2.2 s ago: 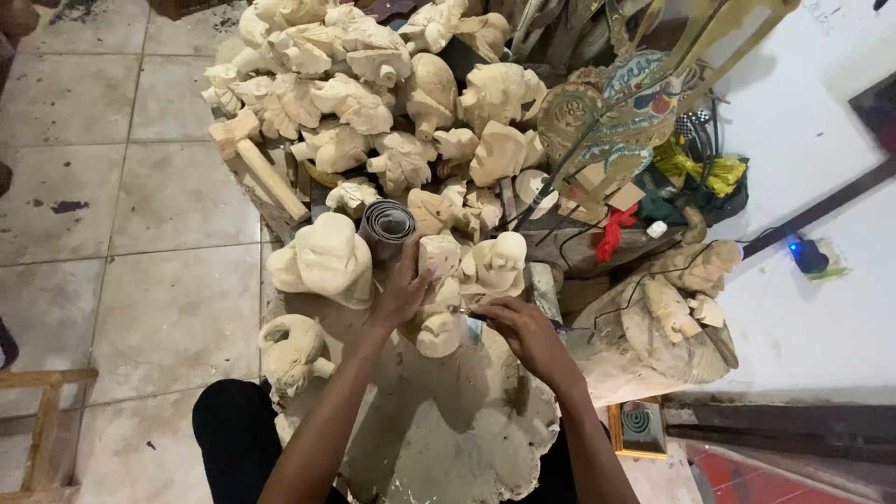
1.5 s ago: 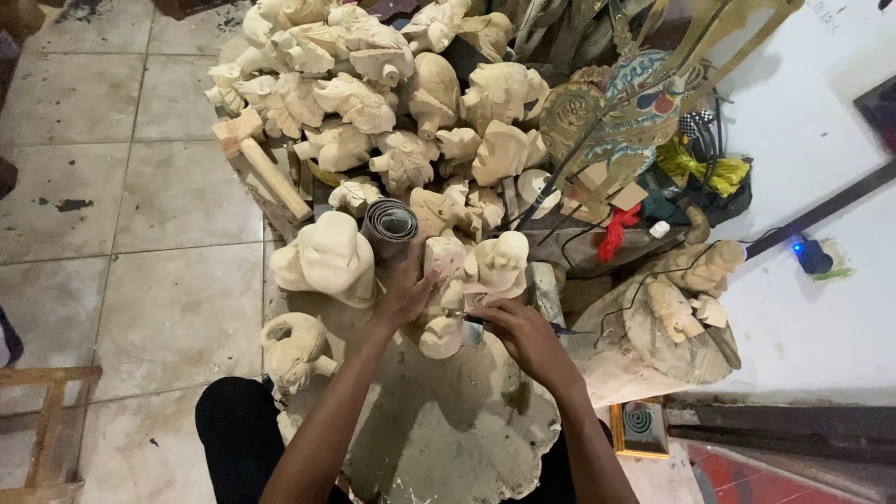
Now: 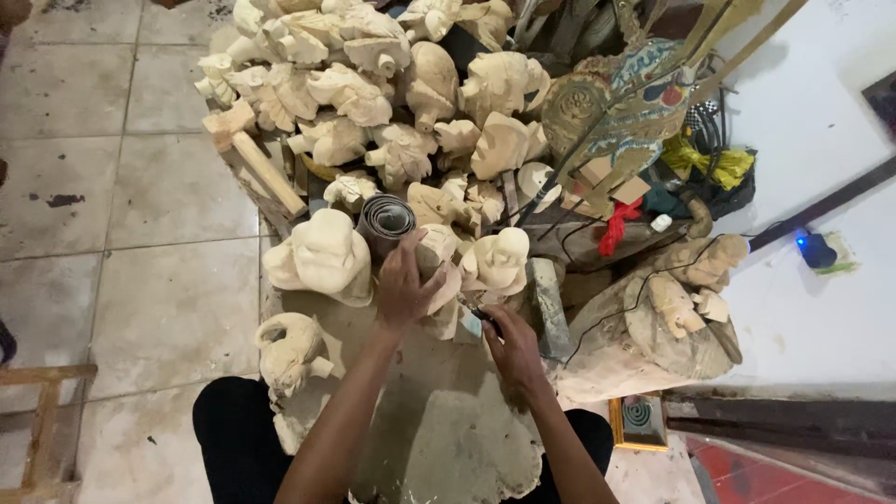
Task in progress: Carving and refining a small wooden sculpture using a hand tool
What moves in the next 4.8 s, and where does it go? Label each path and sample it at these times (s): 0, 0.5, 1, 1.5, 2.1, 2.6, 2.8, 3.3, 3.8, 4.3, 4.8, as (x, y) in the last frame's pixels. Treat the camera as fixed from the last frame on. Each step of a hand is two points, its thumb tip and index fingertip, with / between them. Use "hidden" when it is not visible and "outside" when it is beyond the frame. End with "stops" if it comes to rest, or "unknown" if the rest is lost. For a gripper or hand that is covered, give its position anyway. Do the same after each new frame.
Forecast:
left hand: (444, 265)/(425, 230) (449, 262)/(428, 229) (454, 267)/(430, 232) (452, 271)/(432, 235) (455, 268)/(435, 236) (455, 267)/(435, 233) (456, 269)/(435, 233) (457, 269)/(438, 233) stops

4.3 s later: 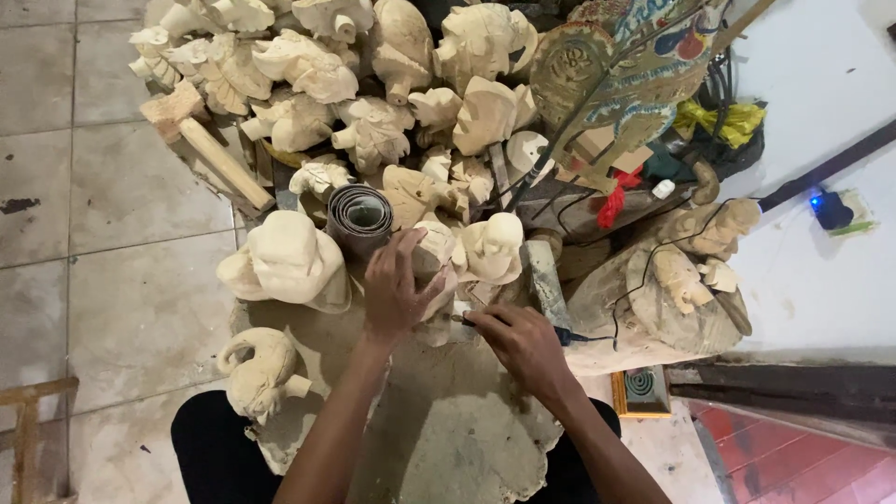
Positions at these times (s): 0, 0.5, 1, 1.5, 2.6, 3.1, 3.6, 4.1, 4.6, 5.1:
small carved wooden figure: (437, 277) (437, 275) (433, 258) (435, 265) stops
corded rotary carving tool: (512, 328) (508, 321) (511, 303) (509, 309) (511, 317) stops
left hand: (446, 269)/(423, 230) (447, 267)/(425, 228) (452, 261)/(424, 224) (456, 275)/(428, 242) (461, 280)/(431, 249) stops
right hand: (479, 328)/(466, 313) (478, 320)/(464, 305) (477, 295)/(469, 276) (478, 303)/(475, 291) (477, 308)/(469, 297) (480, 313)/(469, 303) (478, 308)/(468, 294) (482, 306)/(472, 292) (478, 310)/(468, 292) (476, 311)/(469, 301)

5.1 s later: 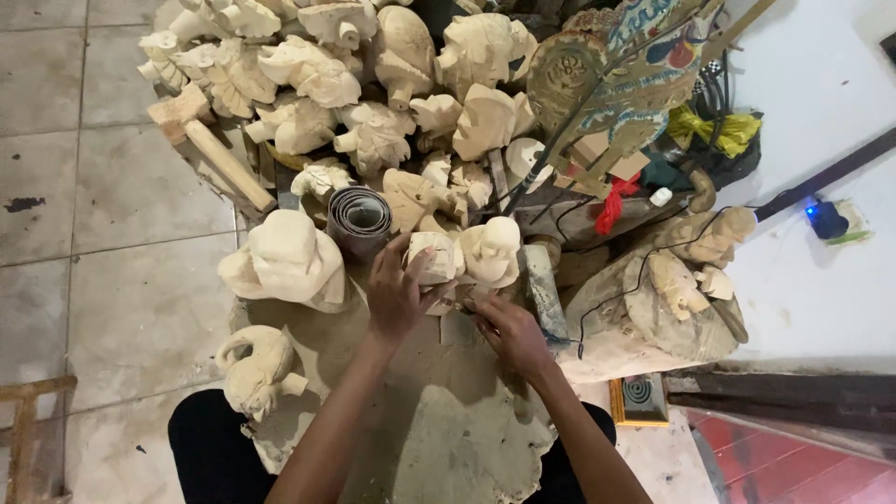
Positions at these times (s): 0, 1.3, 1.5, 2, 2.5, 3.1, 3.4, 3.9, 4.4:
corded rotary carving tool: (507, 322) (506, 311) stops
left hand: (456, 279)/(430, 250) (438, 277)/(406, 238) (440, 277)/(409, 235) (433, 274)/(404, 232) (434, 270)/(402, 221) (443, 266)/(407, 213) stops
right hand: (473, 314)/(466, 304) (483, 306)/(473, 290) (479, 300)/(473, 288) (476, 299)/(469, 287) (485, 299)/(476, 287) (479, 303)/(473, 289) (483, 304)/(475, 290) stops

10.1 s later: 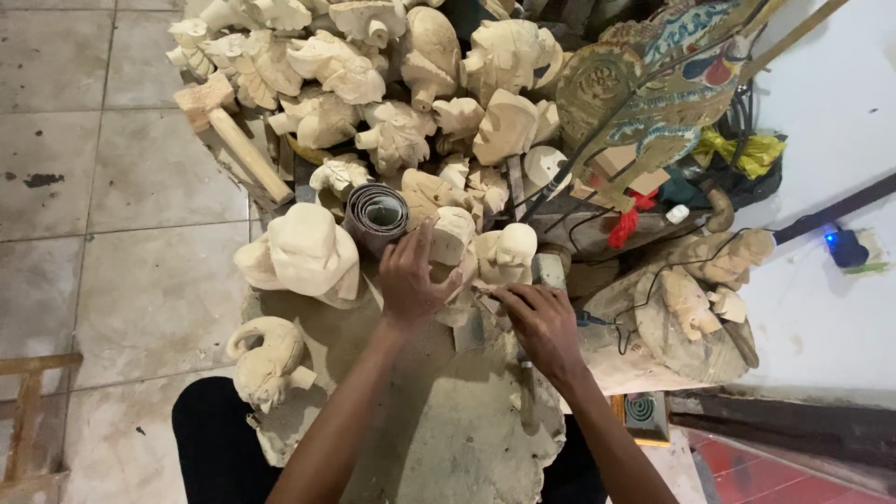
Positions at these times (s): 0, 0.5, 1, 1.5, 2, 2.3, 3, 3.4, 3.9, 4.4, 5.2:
corded rotary carving tool: (536, 307) (533, 311) (535, 320) (532, 321) (529, 320) (531, 316) (521, 312) stops
right hand: (507, 303)/(494, 289) (496, 308)/(485, 295) (498, 316)/(486, 301) (497, 318)/(485, 304) (493, 317)/(482, 307) (497, 312)/(487, 301) (489, 306)/(483, 291) stops

